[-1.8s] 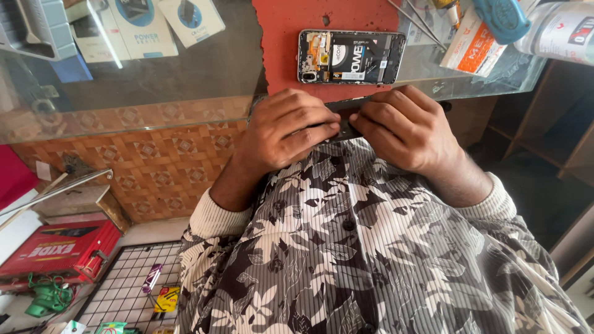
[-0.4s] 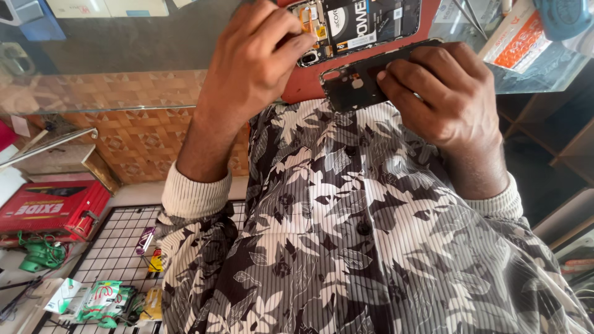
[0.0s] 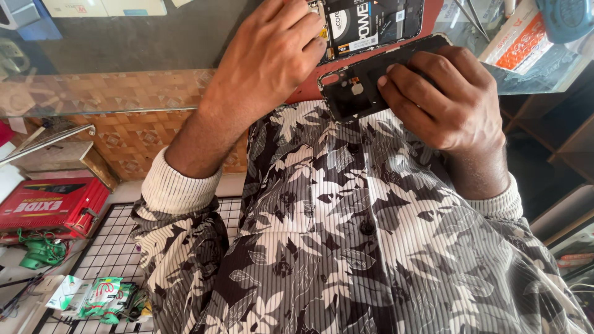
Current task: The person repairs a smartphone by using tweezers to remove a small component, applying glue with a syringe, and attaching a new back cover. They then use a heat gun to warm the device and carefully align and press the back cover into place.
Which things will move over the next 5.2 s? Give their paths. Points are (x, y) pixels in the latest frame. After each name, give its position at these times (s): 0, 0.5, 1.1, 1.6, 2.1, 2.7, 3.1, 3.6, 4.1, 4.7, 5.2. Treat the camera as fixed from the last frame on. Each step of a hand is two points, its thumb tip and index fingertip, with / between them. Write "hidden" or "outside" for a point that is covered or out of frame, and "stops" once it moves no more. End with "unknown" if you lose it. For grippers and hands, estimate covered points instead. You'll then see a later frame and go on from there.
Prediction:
black phone back cover: (386, 78) (385, 80) (382, 80) (380, 83) (379, 84) (386, 85) (384, 85) (385, 86) (385, 91) (385, 89) (387, 80)
left hand: (300, 44)/(298, 48) (297, 30)/(295, 42) (311, 44)/(305, 44) (324, 66)/(330, 57) (321, 93)/(334, 78) (334, 91)/(335, 83) (336, 93)/(338, 86) (338, 91)/(343, 85) (331, 97)/(344, 94) (326, 96)/(339, 89) (335, 83)/(336, 75)
right hand: (388, 81)/(382, 77) (390, 85)/(384, 80) (389, 85)/(381, 78) (382, 82)/(380, 78) (389, 87)/(381, 80) (401, 95)/(384, 80) (398, 95)/(382, 81) (399, 95)/(382, 80) (397, 103)/(379, 87) (395, 98)/(378, 85) (392, 83)/(380, 73)

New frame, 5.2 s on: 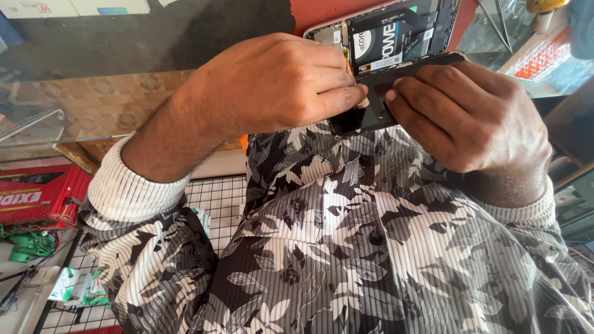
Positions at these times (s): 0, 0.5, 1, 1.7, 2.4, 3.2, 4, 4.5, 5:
black phone back cover: (397, 95) (400, 93) (400, 95) (401, 115) (401, 96) (394, 87) (397, 80) stops
left hand: (343, 95)/(345, 88) (343, 91)/(353, 85) (350, 94)/(362, 80) (327, 65)/(310, 62) (336, 59)/(330, 59) (338, 78)/(335, 68) (329, 84)/(338, 74) (333, 83)/(348, 71) (334, 81)/(352, 68)
right hand: (402, 98)/(392, 89) (405, 95)/(395, 88) (405, 99)/(394, 90) (419, 114)/(411, 110) (412, 98)/(409, 92) (403, 87)/(395, 80) (403, 85)/(394, 71) stops

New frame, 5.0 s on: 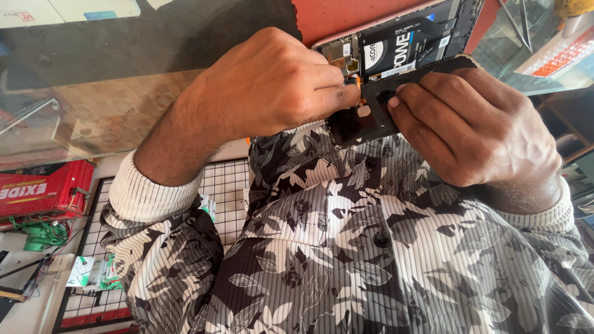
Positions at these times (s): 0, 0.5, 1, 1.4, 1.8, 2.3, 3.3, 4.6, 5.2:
black phone back cover: (404, 100) (405, 99) (406, 100) (406, 99) (408, 101) (405, 102) (414, 110) (421, 89) (421, 89)
left hand: (336, 99)/(354, 85) (349, 98)/(339, 89) (351, 100)/(344, 87) (353, 109)/(346, 94) (352, 105)/(345, 92) (349, 110)/(337, 96) (340, 101)/(332, 96) (349, 100)/(353, 84) (353, 100)/(360, 84)
right hand: (408, 107)/(398, 96) (408, 107)/(397, 96) (409, 105)/(398, 97) (406, 107)/(397, 97) (409, 108)/(398, 99) (401, 108)/(395, 100) (405, 134)/(429, 138) (398, 111)/(419, 117) (399, 111)/(421, 118)

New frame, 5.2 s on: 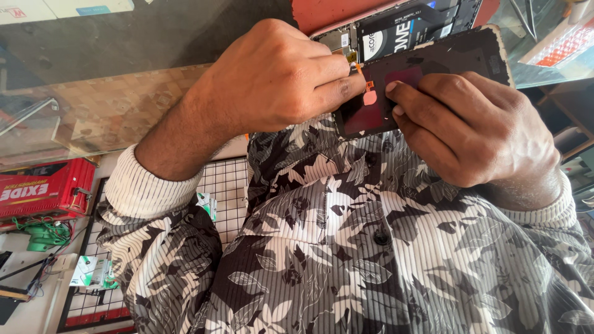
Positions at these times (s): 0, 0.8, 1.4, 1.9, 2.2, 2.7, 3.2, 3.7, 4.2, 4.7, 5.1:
left hand: (353, 94)/(360, 77) (350, 87)/(350, 74) (352, 90)/(355, 77) (353, 87)/(344, 78) (352, 81)/(352, 74) (350, 86)/(348, 75) (360, 90)/(355, 76) (348, 93)/(353, 80) (351, 95)/(358, 79) (357, 94)/(363, 80) (352, 88)/(359, 79)

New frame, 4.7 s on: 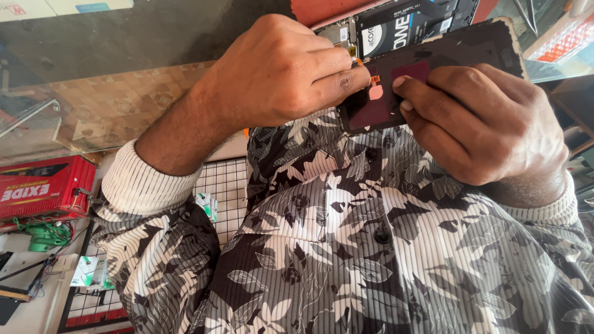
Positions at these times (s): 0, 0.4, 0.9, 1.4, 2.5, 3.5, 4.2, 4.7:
black phone back cover: (430, 77) (429, 77) (424, 80) stops
left hand: (357, 90)/(364, 76) (353, 85)/(359, 75) (347, 86)/(361, 73) (341, 92)/(357, 77) (353, 93)/(351, 82) (352, 90)/(354, 77) stops

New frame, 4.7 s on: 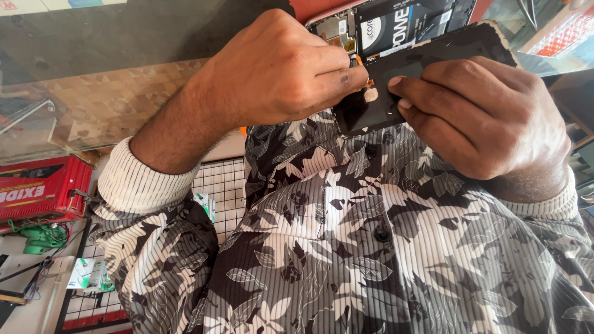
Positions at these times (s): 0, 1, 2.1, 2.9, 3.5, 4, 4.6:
black phone back cover: (423, 79) (427, 55) (462, 31) (318, 24) (336, 65) (404, 25) (390, 39)
opened smartphone with exposed battery: (394, 25) (394, 25) (428, 36) (519, 46) (501, 59) stops
left hand: (354, 85)/(358, 72) (299, 69)/outside (355, 84)/(321, 10) outside (354, 50)/outside (400, 20)/outside (380, 34)/outside
right hand: (406, 104)/(419, 104) (455, 84)/(468, 79) (480, 37)/(492, 30) (409, 77)/(531, 25) (423, 59)/(470, 13) (423, 43)/(431, 41) (418, 52)/(427, 50)

